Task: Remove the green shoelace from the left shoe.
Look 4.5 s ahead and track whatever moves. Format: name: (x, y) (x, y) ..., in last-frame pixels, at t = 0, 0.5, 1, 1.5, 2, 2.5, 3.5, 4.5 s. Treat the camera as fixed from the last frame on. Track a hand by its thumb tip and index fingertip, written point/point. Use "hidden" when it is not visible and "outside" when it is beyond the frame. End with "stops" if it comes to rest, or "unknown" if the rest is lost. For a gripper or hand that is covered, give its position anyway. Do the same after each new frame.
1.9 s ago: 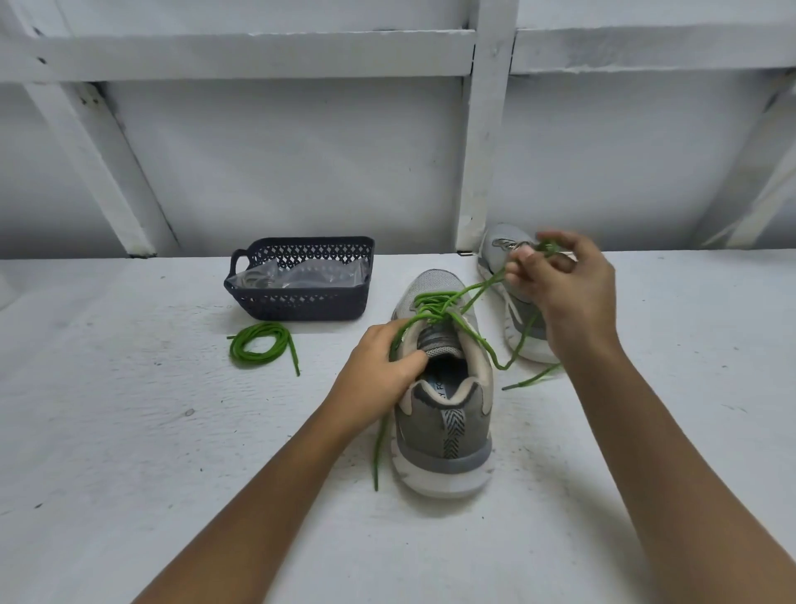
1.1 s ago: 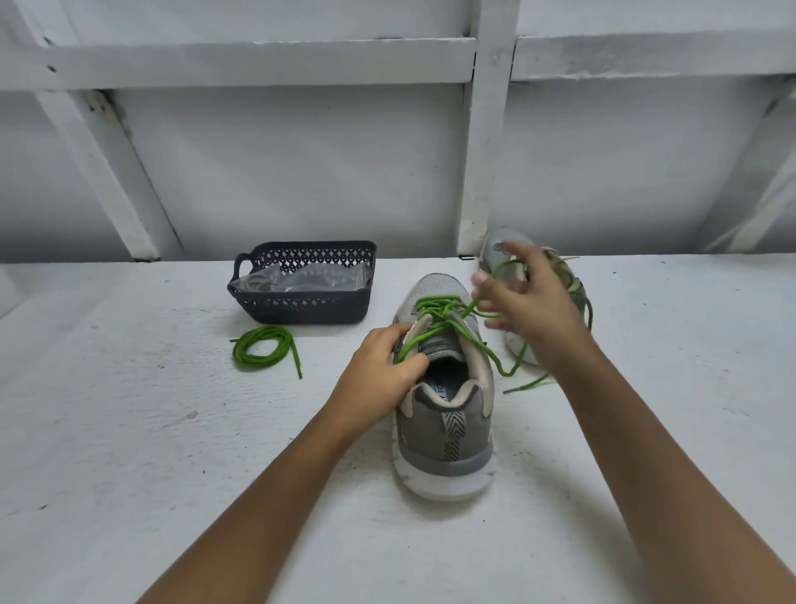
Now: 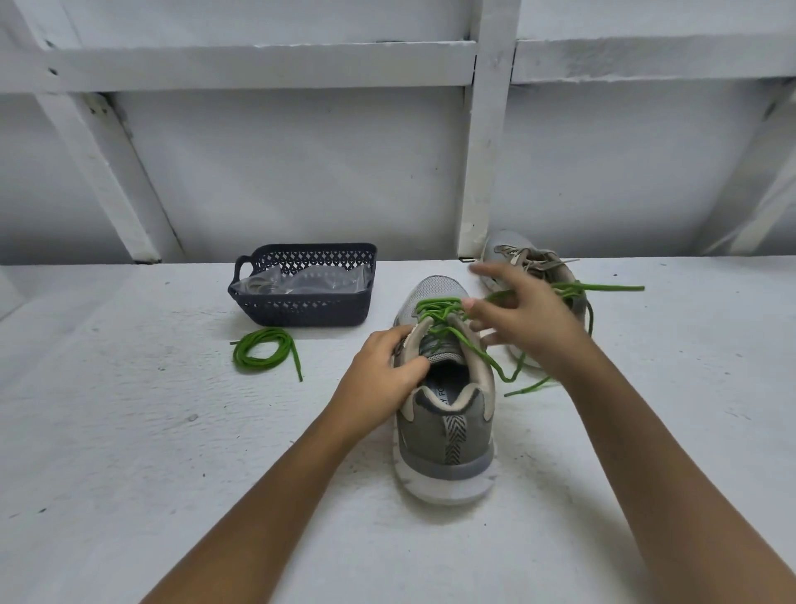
green shoelace: (458, 319) (458, 317) (445, 313) (446, 314) (443, 314) (444, 313) (441, 309) (449, 313)
left hand: (424, 359)/(431, 326) (423, 357)/(428, 324) (422, 323)/(433, 315) (420, 296)/(427, 306) (415, 296)/(433, 296) (417, 316)/(427, 318) (350, 288)/(360, 292) (414, 319)/(421, 321)
right hand: (461, 303)/(462, 273) (521, 267)/(508, 262) (456, 325)/(461, 326) (460, 324)/(462, 324) (450, 323)/(470, 316) (455, 338)/(484, 354) (456, 353)/(448, 317) (457, 351)/(447, 317)

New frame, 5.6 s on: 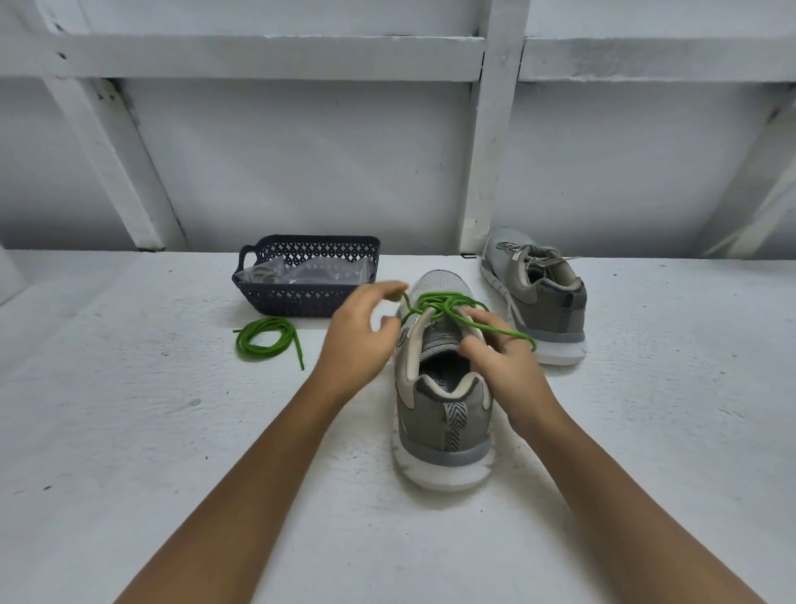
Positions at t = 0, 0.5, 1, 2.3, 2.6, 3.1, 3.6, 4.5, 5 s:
green shoelace: (448, 305) (449, 305) (446, 306) (441, 322) (445, 321) (441, 320) (445, 317) stops
left hand: (390, 314)/(406, 285) (414, 311)/(416, 316) (353, 290)/(363, 319) (437, 353)/(425, 300) (429, 352)/(433, 341) (428, 352)/(427, 354) (434, 348)/(431, 348) (434, 347)/(444, 339) (429, 347)/(441, 337)
right hand: (454, 340)/(450, 308) (457, 343)/(448, 308) (450, 342)/(448, 312) (459, 346)/(460, 359) (464, 293)/(463, 306) (462, 295)/(460, 314) (455, 303)/(457, 315) (466, 272)/(456, 305) (483, 259)/(469, 292)

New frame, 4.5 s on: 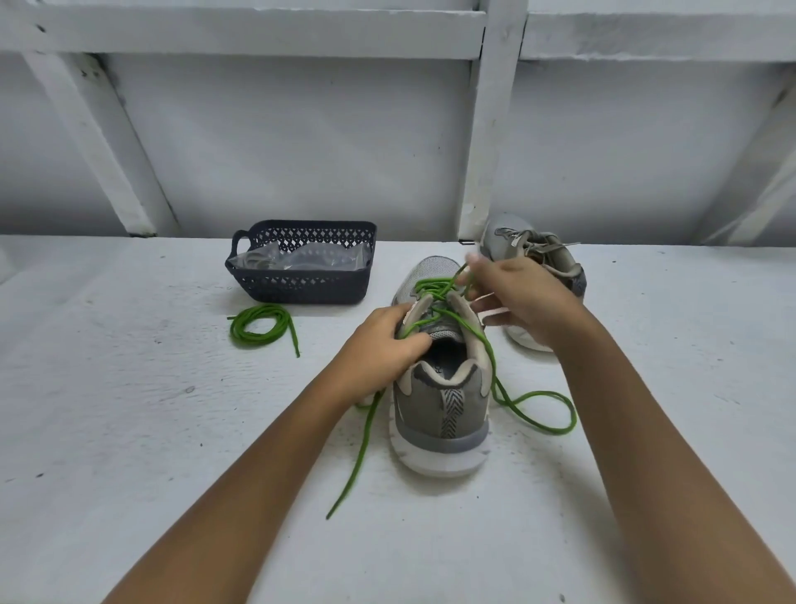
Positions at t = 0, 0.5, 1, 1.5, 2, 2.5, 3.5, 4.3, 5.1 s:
green shoelace: (444, 306) (445, 305) (443, 304) (445, 301) (447, 297) (447, 291) (449, 287) (443, 286) (441, 288)
left hand: (431, 333)/(441, 326) (425, 334)/(438, 323) (426, 334)/(437, 325) (429, 332)/(437, 323) (423, 331)/(437, 315) (424, 330)/(437, 309) (422, 291)/(431, 296) (433, 249)/(426, 263) (410, 251)/(417, 250)
right hand: (464, 258)/(454, 292) (481, 244)/(467, 278) (460, 262)/(458, 290) (458, 283)/(458, 299) (461, 279)/(464, 303) (542, 234)/(525, 242) (462, 298)/(456, 293) stops

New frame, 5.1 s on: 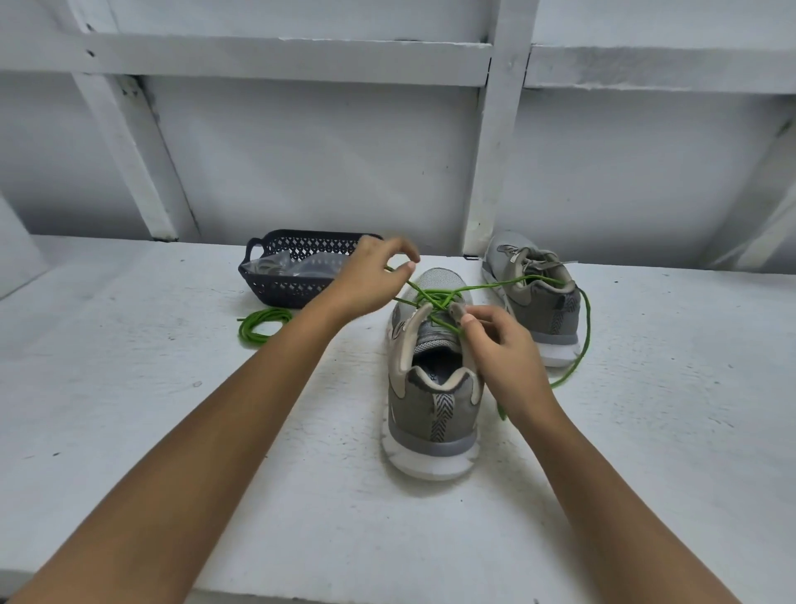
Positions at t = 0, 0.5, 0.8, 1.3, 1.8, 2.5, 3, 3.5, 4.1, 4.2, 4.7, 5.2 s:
left hand: (411, 263)/(417, 262) (410, 290)/(410, 305) (329, 249)/(336, 249) (400, 291)/(403, 300) (339, 251)/(342, 256) (359, 273)/(353, 246) (361, 265)/(367, 273) (350, 272)/(355, 300) (431, 312)/(421, 278) (429, 308)/(427, 273) (443, 335)/(423, 290) (424, 345)/(421, 339)
right hand: (462, 309)/(457, 306) (462, 311)/(457, 307) (461, 311)/(456, 307) (460, 312)/(455, 307) (460, 310)/(455, 307) (458, 311)/(454, 309) (459, 310)/(452, 309) (466, 305)/(453, 309) (459, 293)/(456, 292) (456, 287)/(457, 291) (460, 309)/(465, 331) (452, 299)/(448, 311)

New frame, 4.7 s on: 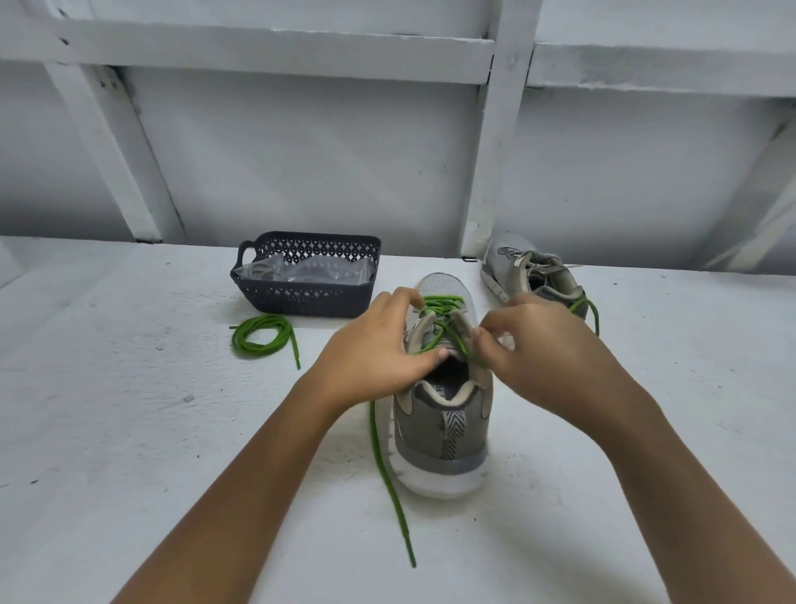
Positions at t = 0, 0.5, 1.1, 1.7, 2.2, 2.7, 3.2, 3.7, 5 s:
left hand: (451, 345)/(429, 298) (430, 355)/(426, 348) (428, 351)/(424, 346) (429, 348)/(424, 340) (428, 350)/(419, 350) (427, 350)/(421, 348) (427, 352)/(420, 352) (427, 349)/(424, 336) (426, 350)/(420, 339)
right hand: (470, 320)/(475, 341) (456, 306)/(452, 318) (455, 293)/(458, 319) (457, 303)/(457, 321) (457, 302)/(456, 316) (492, 262)/(486, 293) (476, 278)/(475, 296) (471, 282)/(470, 298) (511, 261)/(503, 281)

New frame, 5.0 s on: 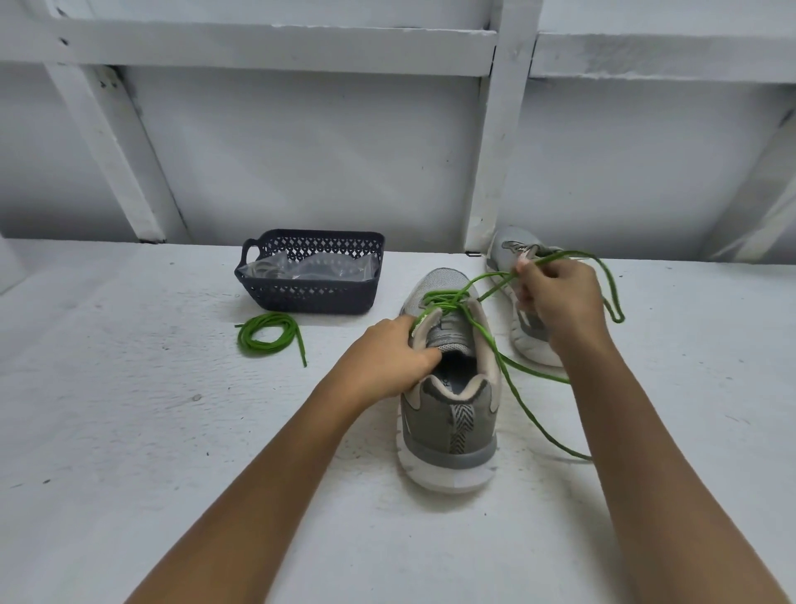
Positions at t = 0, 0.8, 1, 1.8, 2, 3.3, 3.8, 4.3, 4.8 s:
green shoelace: (460, 304) (462, 303) (463, 303) (459, 304) (460, 302) (450, 295) stops
left hand: (433, 345)/(426, 335) (434, 343)/(427, 333) (434, 344)/(427, 334) (433, 344)/(426, 336) (435, 344)/(425, 339) (425, 264)/(423, 277) (397, 264)/(403, 270) (418, 305)/(422, 308) (401, 284)/(407, 270)
right hand: (517, 254)/(510, 275) (467, 292)/(478, 322) (520, 260)/(511, 280) (518, 272)/(500, 285) (494, 318)/(500, 350) (470, 312)/(464, 290) (465, 312)/(450, 298) (466, 313)/(451, 293) (471, 315)/(461, 302)

